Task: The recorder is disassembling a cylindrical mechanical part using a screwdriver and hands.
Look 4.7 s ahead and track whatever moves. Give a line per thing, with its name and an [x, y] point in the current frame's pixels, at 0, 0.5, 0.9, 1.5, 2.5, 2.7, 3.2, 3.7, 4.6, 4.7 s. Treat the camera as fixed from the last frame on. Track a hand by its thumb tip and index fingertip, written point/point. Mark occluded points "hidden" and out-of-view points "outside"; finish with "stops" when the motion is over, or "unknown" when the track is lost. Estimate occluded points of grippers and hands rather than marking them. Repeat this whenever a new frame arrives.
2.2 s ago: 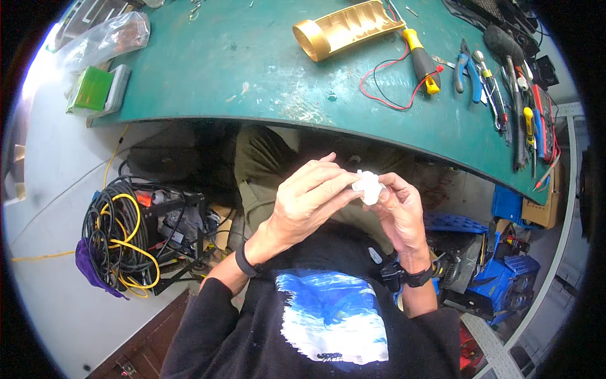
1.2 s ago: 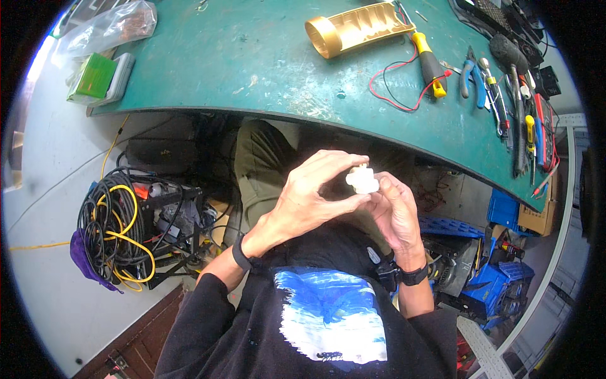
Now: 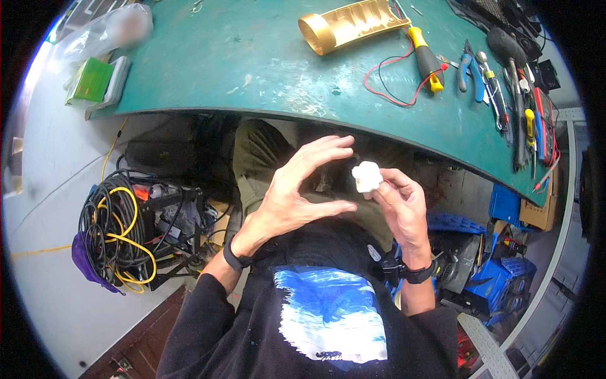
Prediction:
small white plastic pump with motor: [367, 178] [372, 165] [359, 168] [353, 175] [348, 180] [349, 180] [353, 171] [350, 170] [346, 171] [345, 172]
left hand: [348, 203]/[351, 156] [349, 189]/[350, 144] [354, 184]/[354, 151] [352, 185]/[356, 150] [348, 190]/[354, 167] [347, 188]/[354, 165] [342, 178]/[350, 159] [340, 176]/[352, 166] [339, 172]/[351, 170] [338, 173]/[349, 172]
right hand: [375, 188]/[368, 174] [393, 168]/[367, 170] [380, 171]/[357, 177] [366, 181]/[354, 189] [365, 180]/[354, 195] [366, 180]/[354, 195] [377, 166]/[357, 183] [368, 169]/[356, 191] [349, 185]/[355, 197] [347, 186]/[354, 197]

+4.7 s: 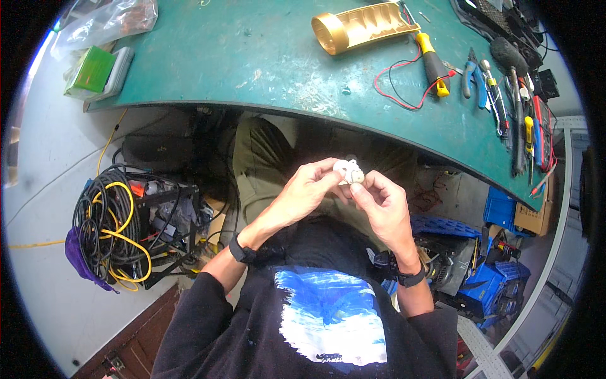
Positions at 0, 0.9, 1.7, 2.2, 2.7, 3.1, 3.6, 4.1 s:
left hand: [343, 173]/[353, 172] [335, 186]/[346, 162] [339, 189]/[350, 160] [338, 185]/[348, 158] [341, 182]/[345, 168] [341, 183]/[345, 168] [339, 186]/[342, 171] [339, 188]/[343, 175]
right hand: [353, 186]/[358, 197] [350, 189]/[354, 178] [354, 191]/[357, 174] [348, 186]/[352, 169] [348, 185]/[351, 173] [350, 183]/[356, 171] [349, 189]/[357, 175] [351, 193]/[359, 180]

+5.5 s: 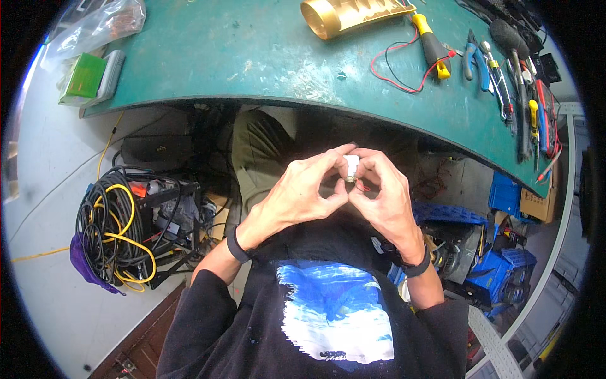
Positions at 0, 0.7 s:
left hand: [341, 187]/[343, 168] [342, 171]/[340, 159]
right hand: [353, 187]/[361, 171] [357, 183]/[358, 158]

